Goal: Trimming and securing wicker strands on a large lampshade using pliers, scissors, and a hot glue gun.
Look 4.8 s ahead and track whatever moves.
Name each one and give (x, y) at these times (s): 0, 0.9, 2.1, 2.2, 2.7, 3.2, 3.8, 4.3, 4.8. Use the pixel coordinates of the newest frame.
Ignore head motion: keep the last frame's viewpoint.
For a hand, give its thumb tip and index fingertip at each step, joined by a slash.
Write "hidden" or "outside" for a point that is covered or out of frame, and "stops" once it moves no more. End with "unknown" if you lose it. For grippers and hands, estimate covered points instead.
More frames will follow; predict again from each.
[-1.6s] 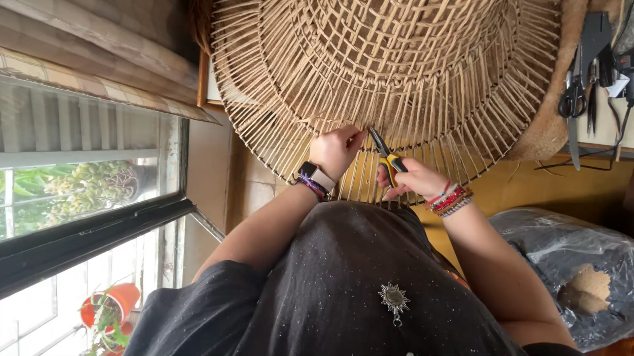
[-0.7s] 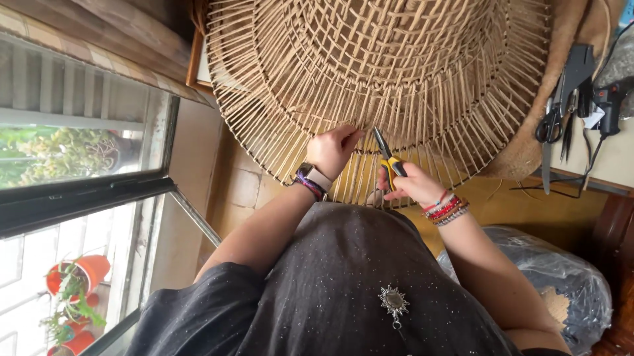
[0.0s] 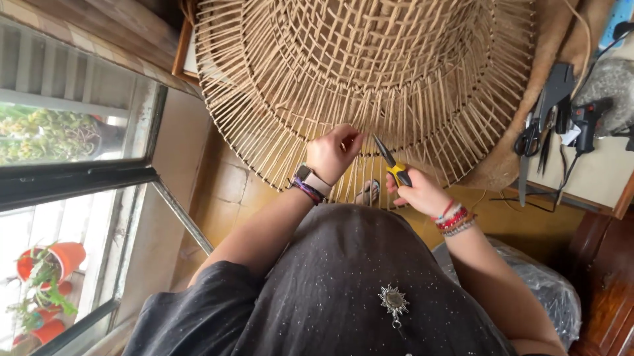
yellow and black needle-nose pliers: (394, 167) (410, 156) (417, 149) (417, 144) (477, 130) (338, 150) (319, 163) (320, 162) (316, 137)
thin wicker strand: (363, 133) (378, 128) (385, 116) (386, 117) (412, 117) (413, 117) (422, 107) (415, 110) (412, 109)
left hand: (364, 139)/(358, 138) (380, 132)/(374, 133) (392, 129)/(386, 130) (393, 126)/(386, 128) (368, 149)/(358, 150) (351, 150)/(340, 145) (340, 160)/(342, 151) (342, 160)/(338, 152) (313, 122)/(310, 89)
right hand: (404, 189)/(390, 183) (420, 178)/(405, 169) (431, 168)/(415, 156) (430, 163)/(411, 155) (471, 157)/(465, 146) (420, 120)/(436, 109) (440, 113)/(444, 115) (427, 112)/(434, 124) (424, 104)/(430, 119)

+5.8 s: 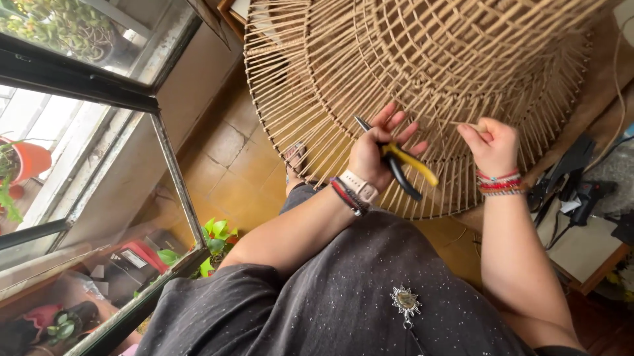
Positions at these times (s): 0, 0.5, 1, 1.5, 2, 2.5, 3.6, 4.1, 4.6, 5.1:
yellow and black needle-nose pliers: (390, 151) (406, 144) (347, 106) (344, 117) (318, 155) (287, 90) (373, 141) (432, 182) (422, 178) (403, 160)
large wicker lampshade: (418, 75) (418, 75) (418, 75) (418, 75) (413, 53) (446, 40) (412, 70) stops
thin wicker strand: (454, 124) (460, 112) (454, 114) (456, 118) (486, 116) (486, 116) (486, 116) (401, 103) (375, 90) (380, 90)
left hand: (392, 137)/(395, 105) (409, 133)/(402, 96) (346, 90)/(344, 58) (345, 102)/(348, 65) (316, 132)/(320, 114) (296, 62)/(302, 66) (379, 117)/(392, 108) (398, 104)/(399, 109) (379, 106)/(378, 110) (371, 112)/(370, 111)
right hand: (461, 126)/(487, 147) (468, 110)/(478, 131) (468, 112)/(470, 125) (472, 121)/(478, 140) (505, 30)/outside outside (368, 178)/(383, 151) (424, 211)/(425, 194) (412, 203)/(412, 193) (384, 186)/(383, 176)

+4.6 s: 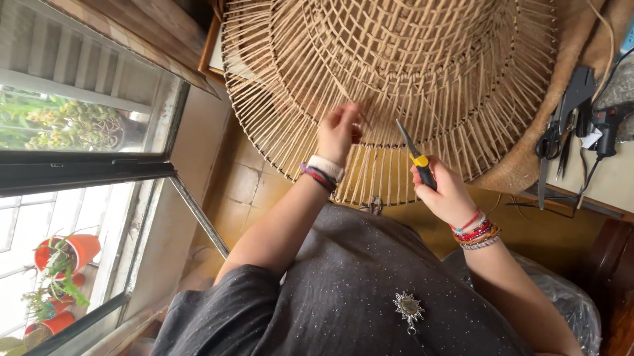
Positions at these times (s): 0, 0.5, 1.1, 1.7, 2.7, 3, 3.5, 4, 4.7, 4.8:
yellow and black needle-nose pliers: (419, 158) (394, 147) (335, 135) (361, 147) (365, 143) (370, 161) (354, 141) (384, 159) (374, 141) (374, 141)
thin wicker strand: (345, 94) (345, 93) (311, 71) (324, 86) (337, 91) (350, 107) (340, 92) (358, 100) (349, 96) (349, 96)
left hand: (357, 106)/(358, 109) (349, 114)/(348, 113) (320, 84)/(315, 86) (317, 79)/(315, 78) (336, 94)/(328, 93) (354, 111)/(355, 109) (345, 106)/(338, 107) (347, 95)/(346, 96) (347, 110)/(345, 110) (349, 110)/(347, 110)
right hand: (417, 184)/(414, 176) (384, 176)/(380, 168) (328, 163)/(320, 150) (356, 166)/(368, 155) (364, 156)/(369, 149) (359, 175)/(368, 166) (350, 167)/(342, 152) (379, 176)/(381, 168) (376, 165)/(361, 153) (377, 166)/(362, 152)

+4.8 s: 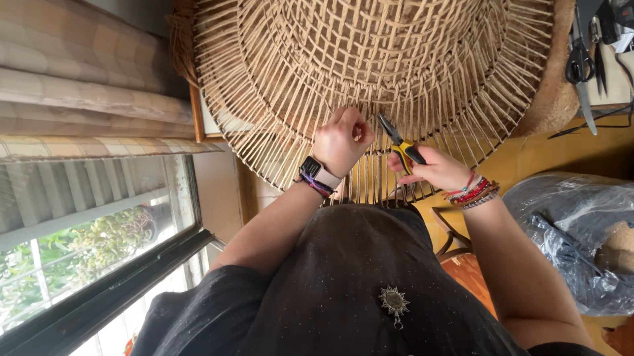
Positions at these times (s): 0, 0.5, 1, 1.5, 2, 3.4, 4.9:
yellow and black needle-nose pliers: (401, 146) (402, 148) (424, 146) (376, 161) (326, 162) (309, 127) (330, 161)
thin wicker strand: (365, 121) (367, 120) (385, 115) (379, 118) (367, 118) (387, 119) (391, 115)
left hand: (364, 127)/(362, 128) (368, 123)/(365, 121) (362, 127)/(356, 124) (381, 145)/(385, 140) (334, 131)/(338, 127) (346, 110)/(351, 110) (316, 128)/(330, 118)
right hand: (416, 170)/(393, 161) (416, 173)/(393, 165) (429, 168)/(417, 160) (375, 180)/(384, 152) (390, 113)/(395, 116) (406, 115)/(402, 125) (405, 115)/(409, 116)

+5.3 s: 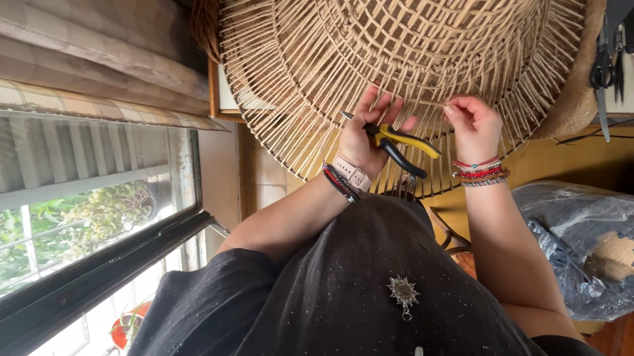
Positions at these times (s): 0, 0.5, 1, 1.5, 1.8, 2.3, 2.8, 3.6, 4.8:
yellow and black needle-nose pliers: (386, 136) (369, 135) (385, 127) (362, 144) (379, 155) (410, 155) (472, 152) (436, 152) (452, 152)
thin wicker strand: (430, 103) (435, 100) (433, 98) (431, 96) (433, 98) (448, 105) (444, 92) (434, 102) (435, 112)
left hand: (380, 116)/(378, 87) (363, 115)/(359, 86) (376, 111)/(363, 79) (359, 125)/(359, 96) (378, 135)/(385, 112) (402, 129)/(408, 116) (432, 103)/(430, 98) (426, 114)/(421, 114) (448, 139)/(439, 128)
right hand: (447, 106)/(447, 105) (454, 100)/(453, 98) (453, 100)/(452, 97) (451, 98)/(451, 94) (449, 104)/(450, 101) (428, 155)/(441, 124) (474, 178)/(469, 158) (433, 178)/(429, 172) (449, 170)/(459, 145)

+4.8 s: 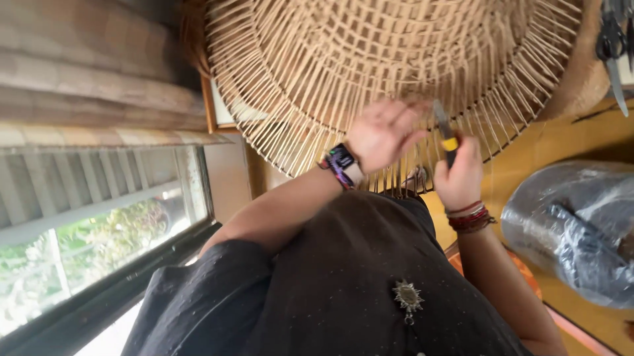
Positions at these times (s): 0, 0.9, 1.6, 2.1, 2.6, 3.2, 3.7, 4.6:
yellow and black needle-nose pliers: (448, 140) (368, 144) (382, 133) (364, 149) (351, 134) (355, 128) (367, 155) (626, 129)
thin wicker strand: (426, 101) (413, 89) (419, 84) (427, 87) (421, 84) (418, 84) (422, 89) hidden
left hand: (434, 128)/(424, 118) (366, 121)/(366, 96) (379, 117)/(370, 85) (363, 135)/(363, 114) (352, 117)/(340, 82) (354, 111)/(343, 79) (367, 143)/(367, 123) outside
right hand: (446, 159)/(455, 132) (427, 89)/(430, 92) (430, 85)/(434, 88) (449, 87)/(441, 87) (437, 86)/(436, 84) (435, 85)/(438, 81) (438, 93)/(440, 89) (602, 156)/(629, 100)

